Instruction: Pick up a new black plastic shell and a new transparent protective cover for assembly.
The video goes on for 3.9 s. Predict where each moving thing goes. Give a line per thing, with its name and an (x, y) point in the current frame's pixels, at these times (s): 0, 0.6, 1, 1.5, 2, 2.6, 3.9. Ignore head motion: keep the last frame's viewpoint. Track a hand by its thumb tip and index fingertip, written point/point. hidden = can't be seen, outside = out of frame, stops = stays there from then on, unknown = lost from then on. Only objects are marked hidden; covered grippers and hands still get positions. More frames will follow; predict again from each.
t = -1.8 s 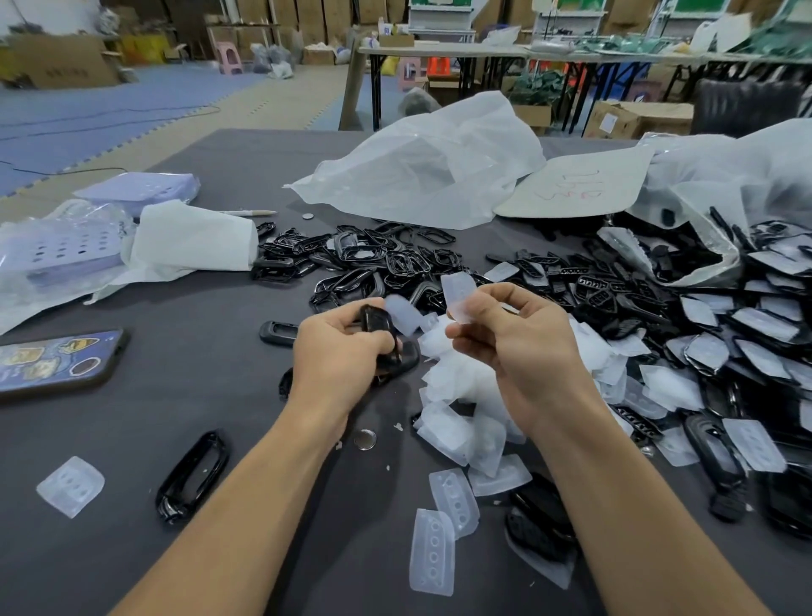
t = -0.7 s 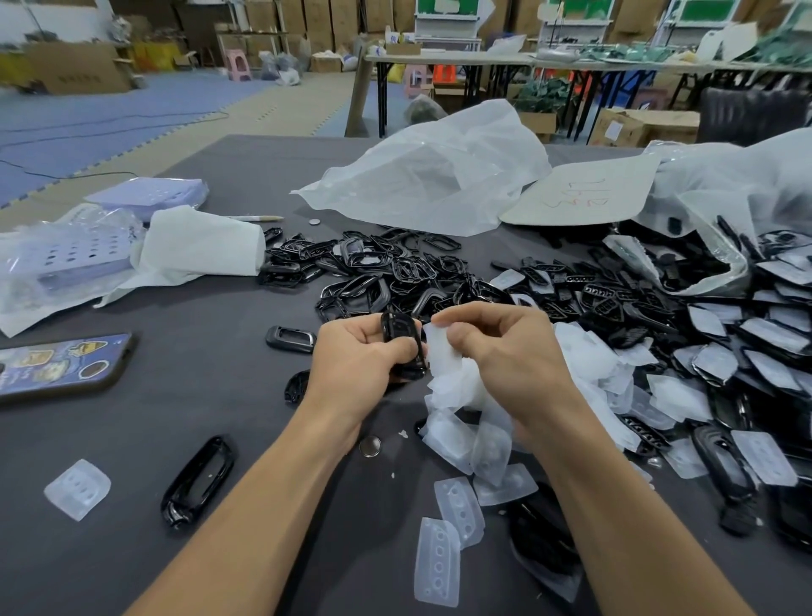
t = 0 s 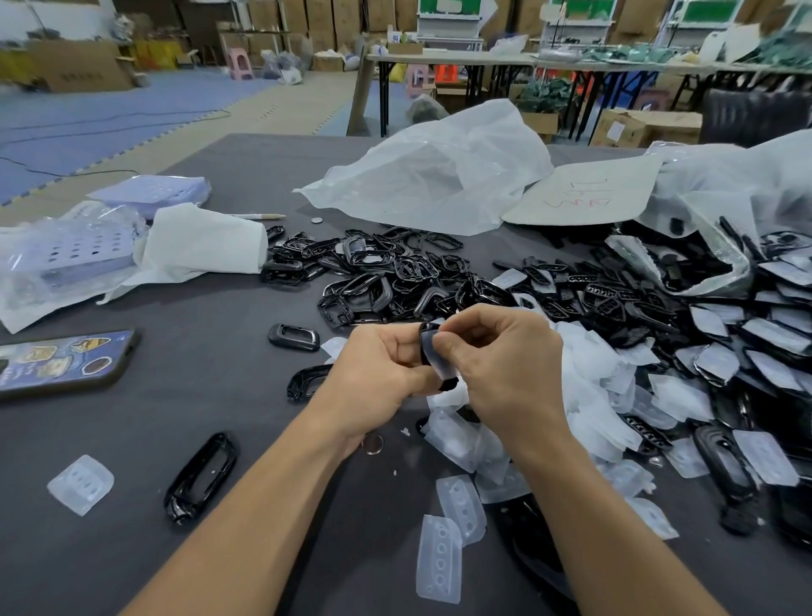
black plastic key shell: (436, 353) (437, 354) (427, 332) (429, 340) stops
transparent protective cover: (436, 353) (432, 346) (426, 326) (426, 338) stops
left hand: (444, 379)/(455, 359) (428, 363)/(457, 351) (419, 336)/(441, 321) (415, 326)/(424, 319) (425, 333)/(433, 320) (428, 340)/(433, 329) (416, 333)/(424, 323)
right hand: (432, 335)/(437, 338) (430, 327)/(450, 332) (435, 334)/(445, 321) (436, 338)/(440, 338) (432, 337)/(430, 335) (432, 340)/(434, 337) (437, 326)/(436, 327)

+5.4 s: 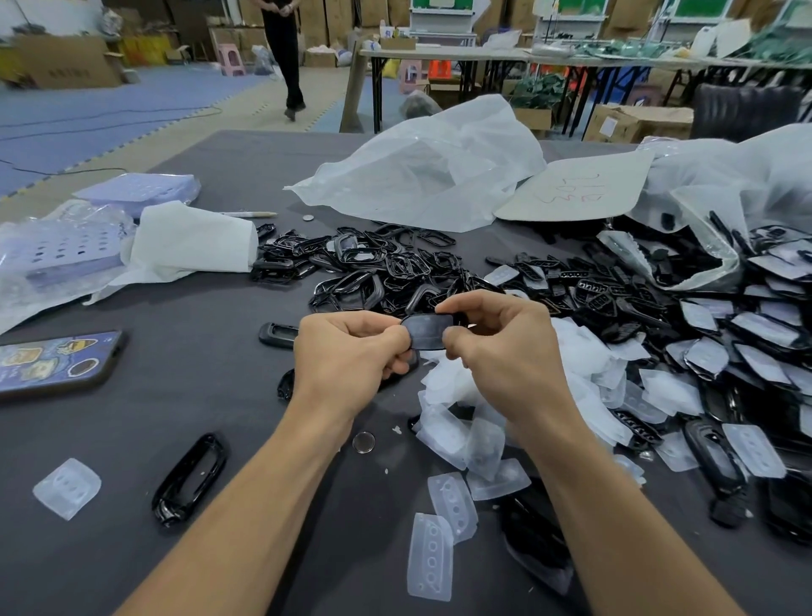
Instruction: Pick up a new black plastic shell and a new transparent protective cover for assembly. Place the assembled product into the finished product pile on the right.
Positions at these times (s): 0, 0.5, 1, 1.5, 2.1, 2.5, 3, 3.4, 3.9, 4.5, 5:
black plastic key shell: (431, 331) (485, 325) hidden hidden hidden hidden hidden hidden hidden hidden hidden
transparent protective cover: (426, 331) (480, 324) hidden hidden hidden hidden hidden hidden hidden hidden hidden
black plastic button insert: hidden hidden hidden hidden (452, 306) (432, 322) (427, 334) (430, 318) (442, 307) (420, 320) (424, 323)
black plastic key shell frame: hidden hidden hidden hidden hidden hidden hidden (356, 326) (399, 303) (412, 319) (421, 319)
left hand: (404, 340)/(416, 335) (398, 318)/(403, 317) (394, 330)/(400, 333) (403, 360)/(401, 341) (407, 362)/(409, 346) (404, 368)/(410, 345) (356, 329)/(363, 295) (337, 290)/(348, 268) (371, 318)/(369, 282) (391, 327)/(398, 291) (415, 338)/(414, 311)
right hand: (449, 336)/(437, 311) (493, 343)/(477, 306) (571, 314)/(555, 278) (554, 313)/(546, 302) (449, 314)/(459, 320) (437, 318)/(440, 325) (422, 325)/(434, 350) (438, 331)/(437, 319) (458, 312)/(443, 310) (439, 347)/(414, 336) (427, 320)/(423, 330)

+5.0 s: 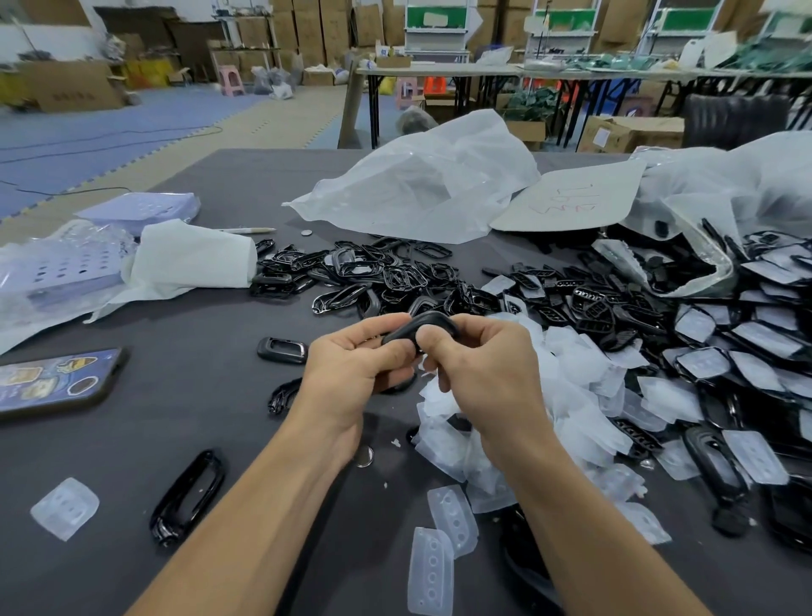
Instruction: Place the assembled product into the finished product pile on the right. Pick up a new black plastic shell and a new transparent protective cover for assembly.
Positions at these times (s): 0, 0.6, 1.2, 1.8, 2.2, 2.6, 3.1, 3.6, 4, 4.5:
black plastic button insert: (420, 334) (418, 315) (429, 327) (471, 346) (440, 350) (417, 342) (422, 336) (410, 339) (419, 328) (426, 328)
black plastic key shell frame: (417, 330) (413, 316) (423, 312) (414, 334) (427, 351) (416, 341) (421, 333) (408, 336) (419, 328) (425, 326)
left hand: (412, 349)/(410, 323) (404, 330)/(400, 313) (418, 331)/(413, 307) (399, 331)/(403, 310) (415, 337)/(416, 323) (403, 325)/(403, 312) (414, 348)/(407, 310) (398, 339)/(397, 310) (413, 340)/(412, 312) (411, 322)/(421, 333)
right hand: (423, 331)/(419, 342) (451, 321)/(428, 319) (432, 331)/(423, 333) (466, 322)/(462, 295) (446, 323)/(422, 328) (429, 357)/(422, 334) (439, 342)/(430, 324) (424, 342)/(423, 339) (439, 340)/(431, 340) (443, 335)/(439, 335)

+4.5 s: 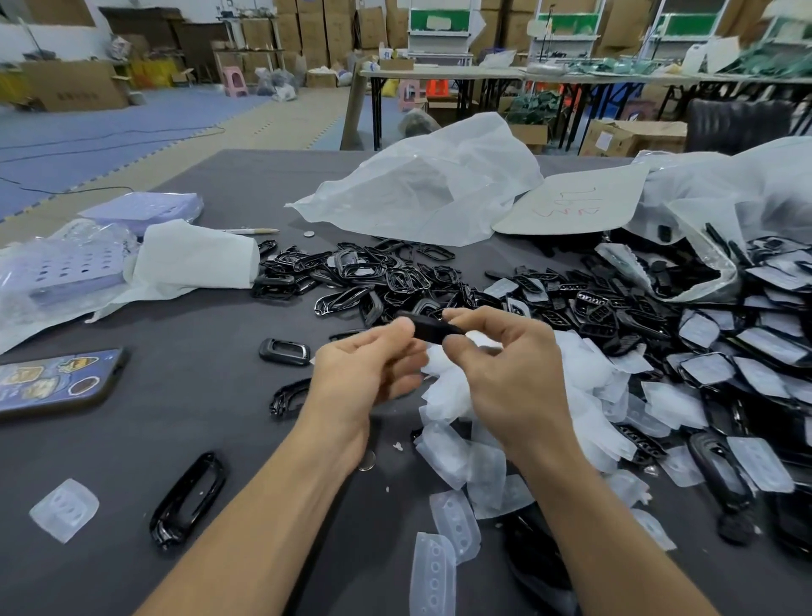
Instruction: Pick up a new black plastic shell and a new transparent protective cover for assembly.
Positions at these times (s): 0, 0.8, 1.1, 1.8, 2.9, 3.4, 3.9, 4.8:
black plastic button insert: (430, 330) (389, 360) (407, 362) (417, 365) (417, 378) (416, 361) hidden hidden
black plastic key shell frame: (429, 329) (389, 360) (407, 362) (417, 365) (417, 378) (416, 361) (404, 351) (430, 358)
transparent protective cover: hidden hidden (495, 341) (429, 332) (456, 341) (456, 336) (446, 342) (429, 353)
left hand: (414, 325)/(424, 336) (381, 358)/(387, 322) (401, 366)/(413, 323) (412, 366)/(433, 333) (417, 377)/(444, 346) (415, 356)/(427, 333) (418, 343)/(419, 324) (428, 356)/(443, 326)
right hand: (447, 338)/(443, 338) (464, 351)/(469, 333) (463, 340)/(468, 337) (439, 332)/(438, 318) (445, 344)/(445, 334) (460, 325)/(453, 326) (413, 335)/(399, 336) (431, 336)/(438, 350)

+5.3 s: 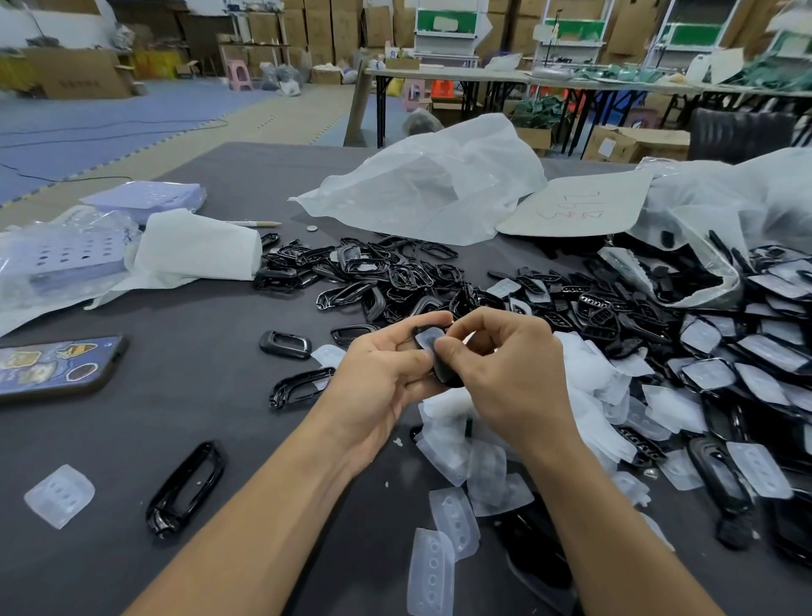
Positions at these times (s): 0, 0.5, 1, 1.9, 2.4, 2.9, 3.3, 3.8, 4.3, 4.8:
black plastic key shell frame: (439, 357) (427, 341) (432, 346) (434, 345) (435, 340) (433, 343) (431, 353) (430, 345) (436, 346) (438, 345)
transparent protective cover: (434, 347) (423, 334) (429, 345) (430, 345) (427, 341) (428, 344) (428, 352) (427, 345) (432, 344) (435, 345)
left hand: (433, 364)/(453, 323) (426, 355)/(443, 318) (411, 341)/(426, 328) (411, 354)/(426, 345) (403, 344)/(418, 335) (409, 344)/(419, 339) (423, 337)/(434, 335) (414, 333)/(430, 333) (414, 348)/(430, 338) (410, 346)/(427, 332)
right hand: (436, 337)/(447, 347) (430, 335)/(447, 345) (443, 340)/(442, 341) (450, 330)/(448, 337) (439, 341)/(438, 331) (442, 338)/(436, 336) (438, 344)/(439, 353) (437, 347)/(428, 334) (433, 343)/(433, 346) (460, 337)/(433, 329)

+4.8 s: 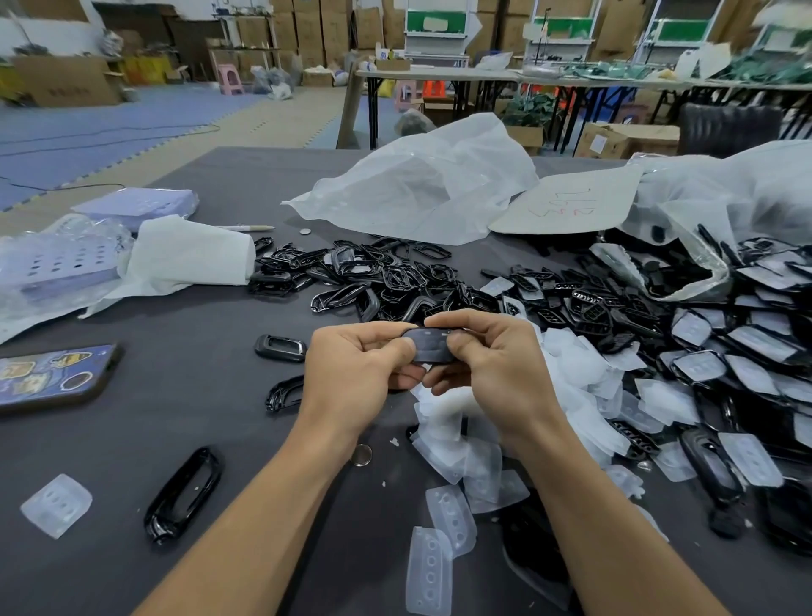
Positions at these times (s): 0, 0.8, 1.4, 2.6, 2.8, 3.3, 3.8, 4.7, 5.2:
black plastic key shell frame: (433, 345) (431, 339) (429, 340) (412, 328) (414, 331) (415, 325) (424, 344) (427, 355) hidden
left hand: (405, 347)/(422, 332) (400, 328)/(420, 334) (399, 342)/(423, 323) (403, 336)/(411, 320) (402, 339)/(408, 317) (406, 340)/(412, 323) (409, 350)/(408, 331) (398, 346)/(412, 344) (371, 337)/(384, 335)
right hand: (454, 336)/(427, 329) (457, 331)/(431, 327) (454, 330)/(429, 327) (428, 339)/(421, 334) (428, 341)/(423, 336) (429, 339)/(426, 333) (469, 351)/(427, 325) (415, 376)/(413, 332) (706, 344)/(694, 302)

